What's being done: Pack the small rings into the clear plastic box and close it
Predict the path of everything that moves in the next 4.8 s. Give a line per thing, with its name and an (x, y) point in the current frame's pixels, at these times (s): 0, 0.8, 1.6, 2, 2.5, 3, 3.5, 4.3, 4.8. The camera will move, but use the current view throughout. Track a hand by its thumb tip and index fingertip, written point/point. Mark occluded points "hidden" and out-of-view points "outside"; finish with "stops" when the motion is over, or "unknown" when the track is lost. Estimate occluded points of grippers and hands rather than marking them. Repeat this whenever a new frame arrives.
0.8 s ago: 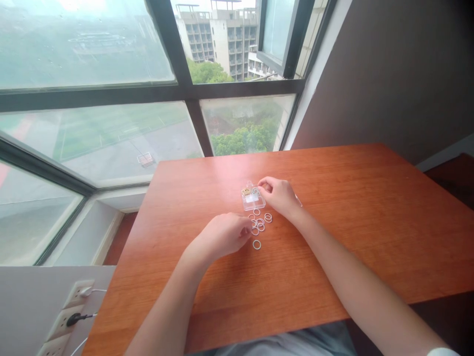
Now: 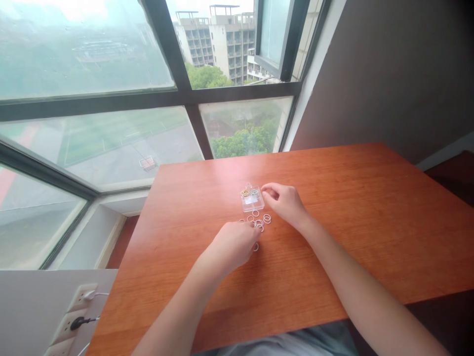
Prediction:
left hand: (251, 241)/(253, 245) (247, 204)/(249, 205) (248, 190)/(249, 192) (243, 219)/(244, 222) (242, 226)/(245, 230) (245, 227)/(247, 231) (251, 227)/(250, 230) (249, 191)/(249, 194) (248, 191)/(248, 192)
right hand: (266, 194)/(262, 192) (266, 196)/(261, 193) (266, 196)/(263, 197) (257, 216)/(254, 220) (256, 222)/(254, 226) (267, 225)/(268, 231) (266, 212)/(268, 218) (273, 211)/(270, 216) (273, 213)/(270, 216)

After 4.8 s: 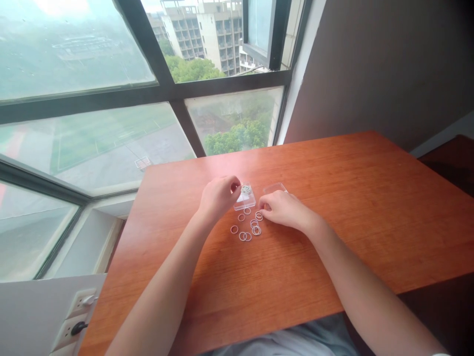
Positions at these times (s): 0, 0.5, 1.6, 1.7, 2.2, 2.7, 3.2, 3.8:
small white ring: (258, 215) (258, 215) (259, 215) (256, 207) (249, 199) hidden hidden hidden
left hand: (238, 189)/(238, 190) (229, 214)/(230, 217) (234, 223)/(238, 225) (235, 223)/(239, 225) (241, 225)/(244, 227) (241, 220)/(245, 222) (243, 205)/(243, 207) (233, 202)/(236, 204)
right hand: (265, 210)/(262, 213) (261, 213)/(261, 214) (261, 214)/(261, 217) (258, 206)/(258, 208) (260, 194)/(259, 196) (259, 195)/(258, 196) (263, 205)/(262, 209) (270, 209)/(264, 213)

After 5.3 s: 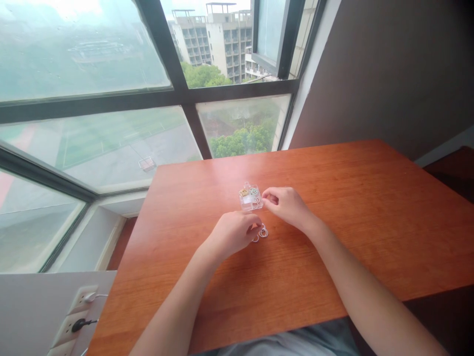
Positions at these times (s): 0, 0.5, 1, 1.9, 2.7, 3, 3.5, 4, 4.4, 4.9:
small white ring: (251, 236) (251, 236) (251, 236) (251, 236) (251, 236) (252, 237) (251, 208) hidden hidden hidden
small white ring: (264, 232) (264, 232) (264, 232) (267, 231) (257, 200) hidden hidden hidden hidden hidden
left hand: (256, 228)/(258, 231) (264, 231)/(261, 234) (255, 200)/(255, 202) (243, 224)/(247, 225) (245, 232)/(244, 238) (247, 232)/(248, 237) (247, 212)/(247, 214) (251, 200)/(252, 201) (244, 210)/(245, 212) (240, 228)/(242, 228)
right hand: (265, 200)/(264, 202) (266, 200)/(264, 202) (270, 203)/(266, 207) (269, 228)/(272, 232) (263, 200)/(259, 199) (265, 199)/(261, 199) (271, 210)/(270, 216) (272, 215)/(272, 220) (272, 217)/(271, 222) (266, 214)/(262, 218)

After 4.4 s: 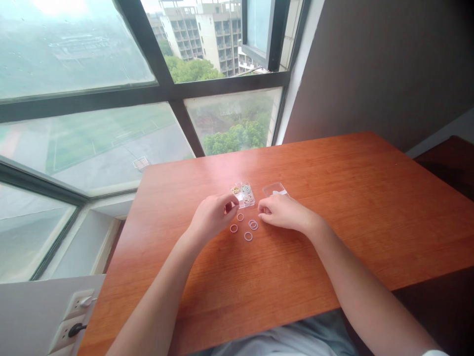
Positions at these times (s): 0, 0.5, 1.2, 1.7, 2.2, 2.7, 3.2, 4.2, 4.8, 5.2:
small white ring: (240, 217) (240, 217) (240, 217) (242, 216) (240, 200) hidden hidden hidden hidden hidden
small white ring: (234, 228) (234, 228) (234, 212) hidden hidden hidden hidden hidden hidden hidden
small white ring: (248, 236) (248, 236) (248, 236) (248, 236) (248, 236) (248, 236) (243, 220) hidden hidden hidden
small white ring: (253, 223) (253, 223) (253, 223) (253, 223) (253, 223) (253, 223) (253, 223) (253, 225) (240, 202) hidden
left hand: (235, 209)/(237, 211) (233, 226)/(234, 227) (232, 214)/(234, 215) (229, 203)/(231, 198) (231, 220)/(234, 223) (243, 233)/(247, 236) (241, 221)/(243, 222) (234, 221)/(236, 225) (234, 222)/(237, 226) (245, 226)/(247, 227)
right hand: (264, 214)/(263, 219) (258, 211)/(254, 215) (244, 216)/(246, 218) (248, 219)/(249, 221) (244, 197)/(243, 197) (256, 202)/(256, 205) (262, 207)/(260, 212) (256, 223)/(258, 227) (242, 201)/(241, 200) (258, 216)/(256, 222)

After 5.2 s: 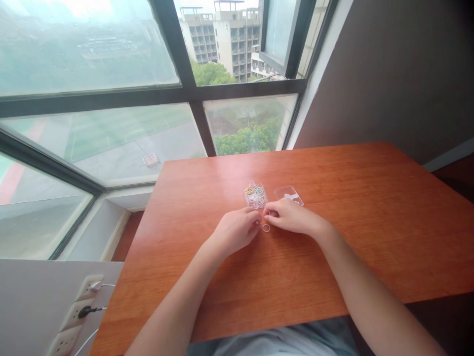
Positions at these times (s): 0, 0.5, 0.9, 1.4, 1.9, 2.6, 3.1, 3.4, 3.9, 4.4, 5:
small white ring: (266, 227) (265, 229) (252, 199) hidden hidden hidden hidden hidden hidden hidden hidden
left hand: (257, 225)/(258, 226) (263, 228)/(259, 230) (249, 198)/(251, 199) (249, 199)/(244, 186) (252, 211)/(252, 198) (251, 210)/(252, 203) (251, 211)/(252, 203) (251, 209)/(253, 196) (250, 209)/(253, 201) (250, 208)/(251, 196) (251, 208)/(252, 203)
right hand: (269, 217)/(267, 222) (276, 216)/(275, 223) (275, 217)/(273, 223) (285, 198)/(283, 202) (287, 195)/(286, 200) stops

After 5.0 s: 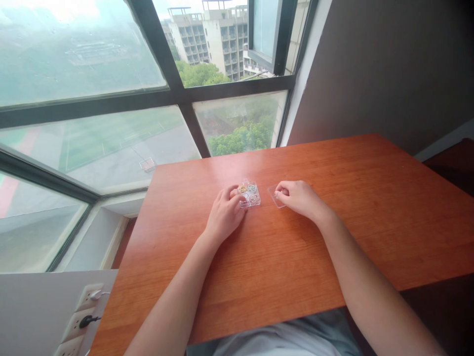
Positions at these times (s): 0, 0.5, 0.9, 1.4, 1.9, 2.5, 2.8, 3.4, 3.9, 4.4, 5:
clear plastic box: (249, 195) (249, 195) (247, 195) (248, 194) (247, 194) (252, 205) (252, 206) (252, 204) (253, 206) stops
clear plastic lid with white label: (280, 196) (280, 196) (280, 196) (280, 196) (280, 195) (271, 195) (267, 195) (254, 202) (253, 204) stops
left hand: (244, 208)/(246, 203) (244, 207)/(245, 196) (246, 209)/(247, 193) (245, 207)/(244, 190) (246, 208)/(244, 192) (251, 220)/(247, 198) (253, 224)/(249, 195) (252, 221)/(245, 191) (253, 223)/(246, 191) (253, 224)/(246, 192) (253, 222)/(248, 195)
right hand: (280, 193)/(279, 197) (280, 193)/(278, 196) (280, 193)/(278, 196) (280, 193)/(277, 197) (290, 192)/(292, 193) (280, 191)/(278, 186) (271, 192)/(267, 187) (260, 217)/(250, 197) (259, 216)/(251, 200) (257, 218)/(248, 197) (256, 218)/(244, 197)

